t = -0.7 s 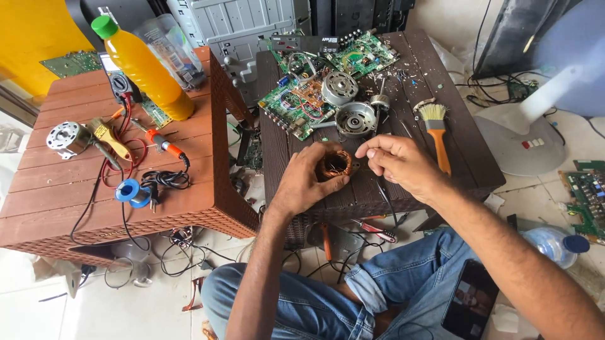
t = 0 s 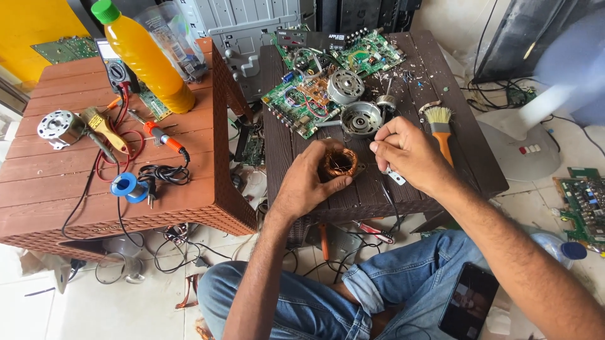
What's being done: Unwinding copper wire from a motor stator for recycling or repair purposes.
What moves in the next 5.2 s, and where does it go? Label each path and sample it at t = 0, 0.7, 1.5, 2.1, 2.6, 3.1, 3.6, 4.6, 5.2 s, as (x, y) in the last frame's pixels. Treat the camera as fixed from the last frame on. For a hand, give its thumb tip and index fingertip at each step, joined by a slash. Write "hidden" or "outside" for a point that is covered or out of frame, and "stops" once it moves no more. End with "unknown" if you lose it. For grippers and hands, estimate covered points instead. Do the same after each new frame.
thin copper wire strand: hidden (364, 166) (361, 173) (371, 178) (362, 185) (365, 180) (359, 167) (354, 169) (352, 169)
left hand: (350, 182)/(341, 152) (353, 179)/(342, 167) (352, 179)/(345, 171) stops
right hand: (376, 146)/(378, 137) (387, 148)/(387, 139) (381, 187)/(375, 171) (403, 186)/(394, 195) (381, 198)/(378, 198) (386, 185)/(383, 187) (366, 166)/(366, 157) (362, 169)/(359, 165) (358, 170)/(358, 164)

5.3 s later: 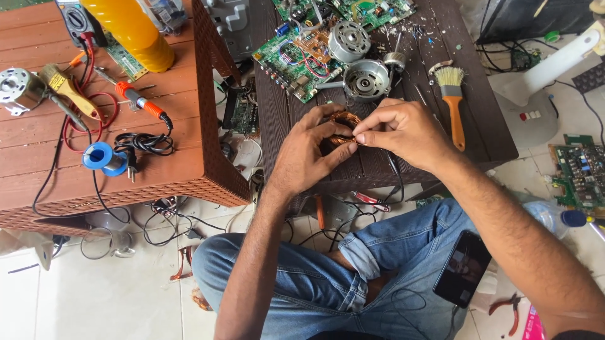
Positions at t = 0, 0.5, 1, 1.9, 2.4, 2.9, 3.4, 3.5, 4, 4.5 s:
left hand: (356, 149)/(351, 136) (362, 146)/(349, 128) (357, 137)/(350, 130) (357, 132)/(353, 139) (360, 133)/(364, 130) (355, 135)/(355, 126) (359, 137)/(359, 134) stops
right hand: (362, 140)/(359, 130) (362, 136)/(359, 131) (363, 136)/(361, 132) (364, 138)/(364, 133) (364, 138)/(360, 129) (369, 139)/(368, 129) (369, 141)/(365, 137) (369, 139)/(366, 134) (367, 148)/(361, 145) (364, 133)/(355, 127)

